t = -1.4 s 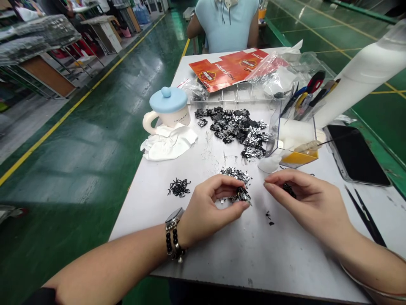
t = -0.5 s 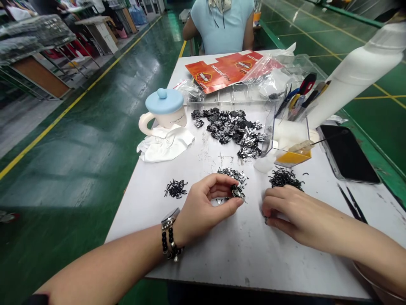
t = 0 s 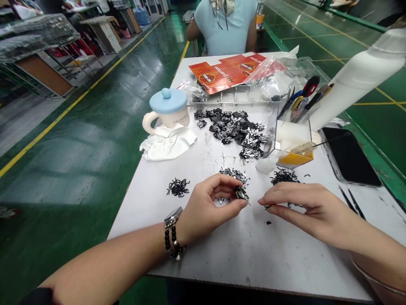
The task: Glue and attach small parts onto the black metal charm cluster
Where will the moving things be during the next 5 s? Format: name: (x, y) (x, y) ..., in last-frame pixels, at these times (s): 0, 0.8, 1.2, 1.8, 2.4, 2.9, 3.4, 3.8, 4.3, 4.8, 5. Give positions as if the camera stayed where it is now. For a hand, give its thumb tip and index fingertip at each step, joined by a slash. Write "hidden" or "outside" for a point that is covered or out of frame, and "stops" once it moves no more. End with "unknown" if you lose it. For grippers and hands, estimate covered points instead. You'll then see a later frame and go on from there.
black metal charm cluster: (242, 194) (254, 221) (251, 214) (256, 217) (257, 222) (257, 223) (256, 223) (256, 221) (257, 219) (256, 214) (255, 213)
left hand: (249, 205)/(241, 187) (252, 240)/(253, 208) (250, 229)/(251, 201) (255, 238)/(259, 204) (259, 243)/(261, 208) (259, 245)/(264, 211) (261, 245)/(263, 210) (259, 243)/(261, 208) (261, 239)/(263, 209) (259, 230)/(259, 203) (258, 229)/(257, 202)
right hand: (271, 207)/(261, 205) (267, 201)/(264, 199) (266, 200)/(262, 194) (263, 222)/(262, 211) (263, 228)/(263, 222) (264, 228)/(263, 222) (263, 225)/(263, 223) (264, 225)/(263, 224) (264, 222)/(267, 229) (259, 216)/(262, 223) (258, 217)/(261, 218)

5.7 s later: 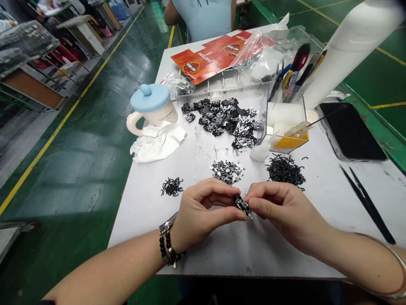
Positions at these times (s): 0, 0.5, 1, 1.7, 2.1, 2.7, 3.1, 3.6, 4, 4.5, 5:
black metal charm cluster: (242, 205) (243, 205) (243, 208) (242, 215) (246, 218) (247, 219) (246, 218) (247, 217) (249, 219) stops
left hand: (247, 222)/(242, 194) (247, 221)/(242, 195) (249, 225)/(241, 197) (248, 232)/(244, 205) (250, 237)/(249, 211) (251, 239)/(250, 212) (247, 236)/(249, 210) (250, 239)/(253, 209) (251, 240)/(253, 212) (253, 242)/(255, 211) (255, 243)/(256, 212)
right hand: (246, 203)/(248, 207) (246, 205)/(248, 208) (246, 207)/(247, 208) (249, 214)/(247, 213) (254, 222)/(254, 225) (257, 226)/(256, 225) (258, 226)/(255, 225) (260, 225)/(255, 222) (261, 227)/(259, 225) (269, 232)/(259, 225) (272, 240)/(260, 233)

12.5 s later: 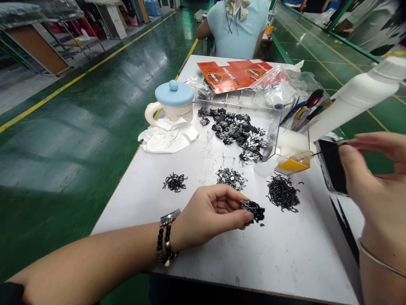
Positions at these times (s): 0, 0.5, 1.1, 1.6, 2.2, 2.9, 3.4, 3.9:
black metal charm cluster: (253, 211) (254, 214) (252, 217) (254, 219) (256, 220) (253, 218) (251, 217) (255, 219)
black tweezers: (346, 229) hidden hidden (300, 260) (305, 259) (304, 252) (310, 253) (350, 230)
left hand: (253, 220)/(248, 207) (255, 221)/(248, 210) (254, 228)/(249, 215) (255, 231)/(252, 218) (259, 233)/(251, 220) (258, 232)/(246, 219) (256, 227)/(240, 216) (255, 222)/(240, 211)

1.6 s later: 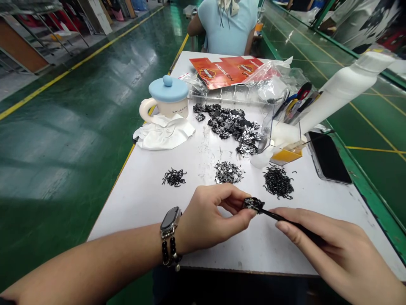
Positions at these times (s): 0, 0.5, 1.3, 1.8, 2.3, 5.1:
black metal charm cluster: (254, 204) (256, 205) (253, 204) (251, 203) (255, 203) (246, 210)
black tweezers: (298, 228) (304, 228) (304, 224) (312, 225) (340, 208) (314, 206)
left hand: (255, 215)/(252, 203) (259, 216)/(251, 206) (258, 215)/(247, 206) (256, 211)/(240, 203) (256, 205)/(241, 198) (242, 215)/(247, 214)
right hand: (284, 229)/(271, 215) (285, 227)/(276, 218) (280, 224)/(270, 219) (284, 226)/(275, 221) (328, 212)/(331, 205) unknown

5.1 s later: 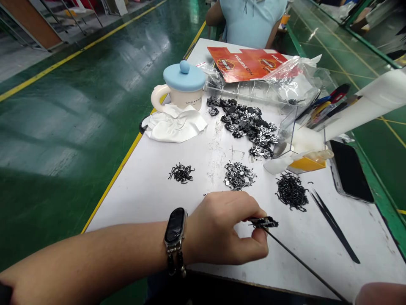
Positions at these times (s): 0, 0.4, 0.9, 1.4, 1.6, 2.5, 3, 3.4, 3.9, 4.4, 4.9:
black metal charm cluster: (263, 223) (264, 223) (265, 223) (267, 219) (271, 214) (281, 209) (292, 262) (290, 260) (288, 256) (285, 253) (282, 228)
small curved black piece: hidden hidden hidden hidden hidden hidden hidden hidden hidden (295, 206) (290, 218)
left hand: (258, 227)/(265, 227) (256, 226)/(267, 224) (260, 228)/(266, 226) (264, 227)/(263, 220) (273, 222)/(259, 209) (273, 210)/(269, 199) (293, 277)/(272, 236) outside outside (287, 260)/(285, 238) (279, 225)/(282, 215)

